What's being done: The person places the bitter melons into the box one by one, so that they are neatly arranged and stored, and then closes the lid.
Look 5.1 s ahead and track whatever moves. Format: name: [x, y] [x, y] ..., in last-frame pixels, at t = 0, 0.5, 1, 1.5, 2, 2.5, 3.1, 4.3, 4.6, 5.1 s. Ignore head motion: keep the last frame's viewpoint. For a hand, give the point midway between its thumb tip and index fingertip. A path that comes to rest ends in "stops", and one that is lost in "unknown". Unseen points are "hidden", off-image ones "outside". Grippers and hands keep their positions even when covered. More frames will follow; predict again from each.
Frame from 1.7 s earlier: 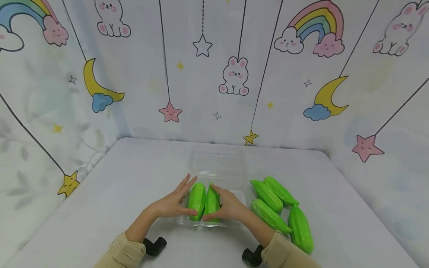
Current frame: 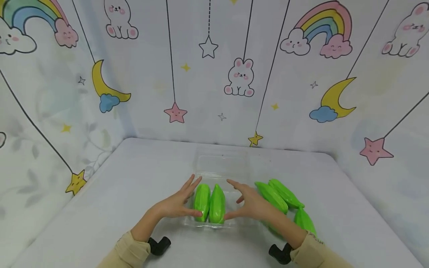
right hand: [227, 198] [238, 197] [247, 199] [257, 201] [267, 203] [278, 204] [289, 206] [300, 217] [301, 220] [302, 224]

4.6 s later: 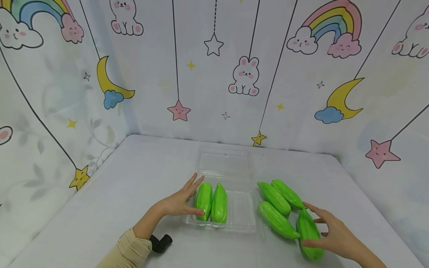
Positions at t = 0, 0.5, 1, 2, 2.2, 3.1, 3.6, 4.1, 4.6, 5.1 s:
green bitter melon: [310, 234] [311, 234] [306, 233] [307, 231] [307, 228] [297, 213] [287, 207] [271, 203] [261, 201] [253, 201]
right hand: [304, 222] [306, 226] [306, 229] [306, 224] [307, 221] [297, 208] [287, 203] [272, 199] [260, 197] [253, 197]

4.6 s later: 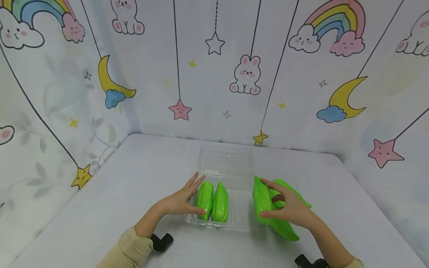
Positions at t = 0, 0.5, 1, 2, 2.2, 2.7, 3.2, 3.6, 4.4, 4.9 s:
green bitter melon: [262, 201] [254, 201] [249, 200] [238, 199] [236, 200] [235, 201] stops
right hand: [262, 197] [254, 196] [248, 196] [238, 195] [236, 195] [233, 198] [232, 201] [231, 201] [231, 201] [234, 199]

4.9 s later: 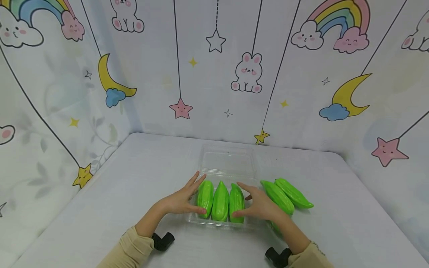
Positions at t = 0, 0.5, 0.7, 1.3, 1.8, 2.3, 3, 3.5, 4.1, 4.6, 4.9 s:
right hand: [235, 198] [242, 196] [245, 195] [258, 190] [268, 189] [278, 189] [289, 188] [293, 189] [294, 193] stops

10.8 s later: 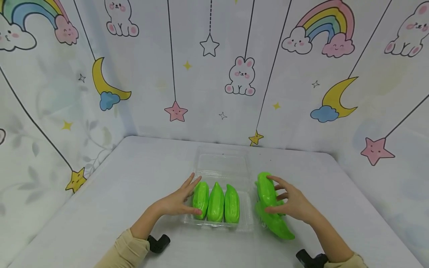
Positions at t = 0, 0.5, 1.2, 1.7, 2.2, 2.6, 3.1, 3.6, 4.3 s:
green bitter melon: [267, 191] [257, 193] [250, 196] [247, 200] [247, 204] stops
right hand: [268, 193] [257, 196] [249, 199] [244, 203] [244, 208] [244, 206] [249, 202] [259, 200] [267, 198]

